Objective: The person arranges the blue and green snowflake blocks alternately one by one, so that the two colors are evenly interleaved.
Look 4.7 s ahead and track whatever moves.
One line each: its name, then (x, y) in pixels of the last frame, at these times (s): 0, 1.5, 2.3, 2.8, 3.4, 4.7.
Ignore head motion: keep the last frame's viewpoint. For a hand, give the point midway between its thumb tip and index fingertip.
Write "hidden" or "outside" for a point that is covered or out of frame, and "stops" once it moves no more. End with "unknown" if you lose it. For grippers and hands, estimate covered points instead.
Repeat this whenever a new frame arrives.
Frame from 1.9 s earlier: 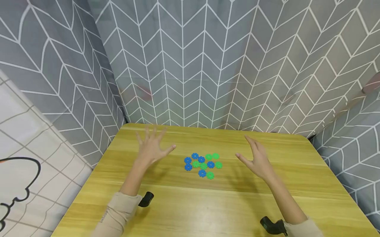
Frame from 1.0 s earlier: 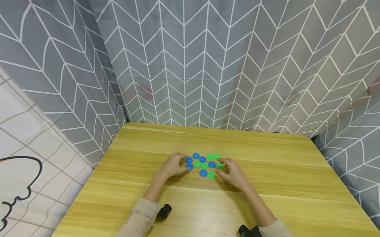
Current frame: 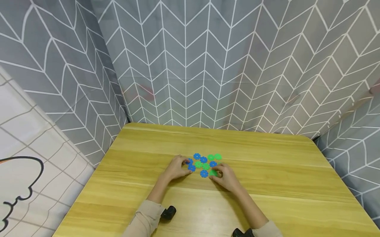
blue snowflake block: (192, 168) (193, 170) (197, 171) (202, 172) stops
left hand: (190, 169) (191, 171) (195, 173) (199, 172) (189, 165) (184, 168)

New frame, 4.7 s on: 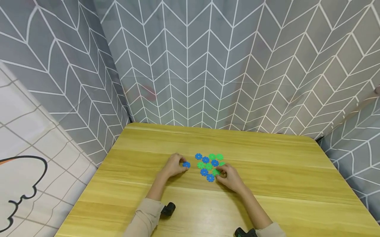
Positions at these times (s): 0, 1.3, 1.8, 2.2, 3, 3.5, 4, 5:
blue snowflake block: (186, 165) (145, 170) (139, 172) stops
green snowflake block: (216, 173) (181, 170) (168, 171) (152, 173) (145, 175) stops
left hand: (186, 168) (143, 173) (137, 174) (137, 174) (137, 173) (137, 173) (138, 173) (147, 177)
right hand: (216, 175) (181, 172) (166, 173) (150, 175) (142, 178) (165, 170) (205, 171) (206, 177)

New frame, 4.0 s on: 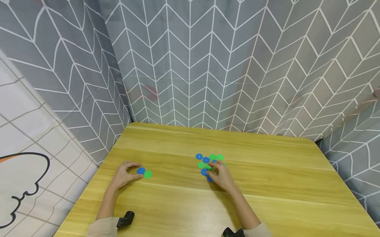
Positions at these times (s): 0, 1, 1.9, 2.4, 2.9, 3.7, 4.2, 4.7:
blue snowflake block: (210, 179) (213, 176) (213, 176) (213, 178) (213, 177) (178, 170) (162, 172) (158, 176)
left hand: (139, 172) (148, 176) stops
right hand: (206, 171) (206, 177) (212, 180) (213, 181) (213, 181) (178, 172) (161, 174) (156, 179)

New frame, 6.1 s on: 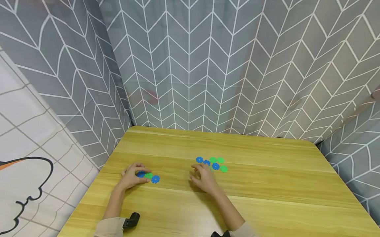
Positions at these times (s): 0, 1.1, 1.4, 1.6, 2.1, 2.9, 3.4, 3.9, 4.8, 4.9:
left hand: (147, 178) (149, 177) (153, 178) (155, 179) stops
right hand: (189, 174) (212, 174) (212, 176) (213, 177) stops

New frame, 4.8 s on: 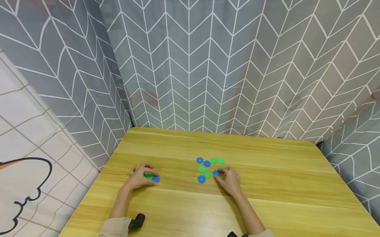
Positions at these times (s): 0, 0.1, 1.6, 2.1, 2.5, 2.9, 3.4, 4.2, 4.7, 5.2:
green snowflake block: (207, 174) (207, 174) (209, 172) (210, 170) (212, 169) (213, 171) (211, 171) (173, 177) (166, 180) (164, 181)
blue snowflake block: (216, 173) (217, 173) hidden hidden hidden (221, 168) stops
right hand: (215, 175) (215, 176) (209, 175) (212, 174) (213, 170) (211, 173) (208, 172) (169, 180) (161, 182) (159, 182)

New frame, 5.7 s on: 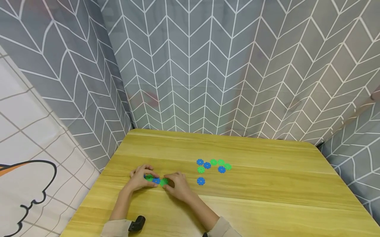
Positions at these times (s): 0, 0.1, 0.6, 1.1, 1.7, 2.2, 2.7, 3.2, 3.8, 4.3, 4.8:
blue snowflake block: (201, 181) (201, 181) (201, 181) (201, 178) (202, 179) (208, 176) (210, 174) (212, 174) (212, 175) (213, 172) (214, 172)
right hand: (161, 183) (165, 182) (197, 179) (201, 182) (203, 182) (209, 181) (211, 178) (212, 175) (211, 179) (212, 174) (214, 175)

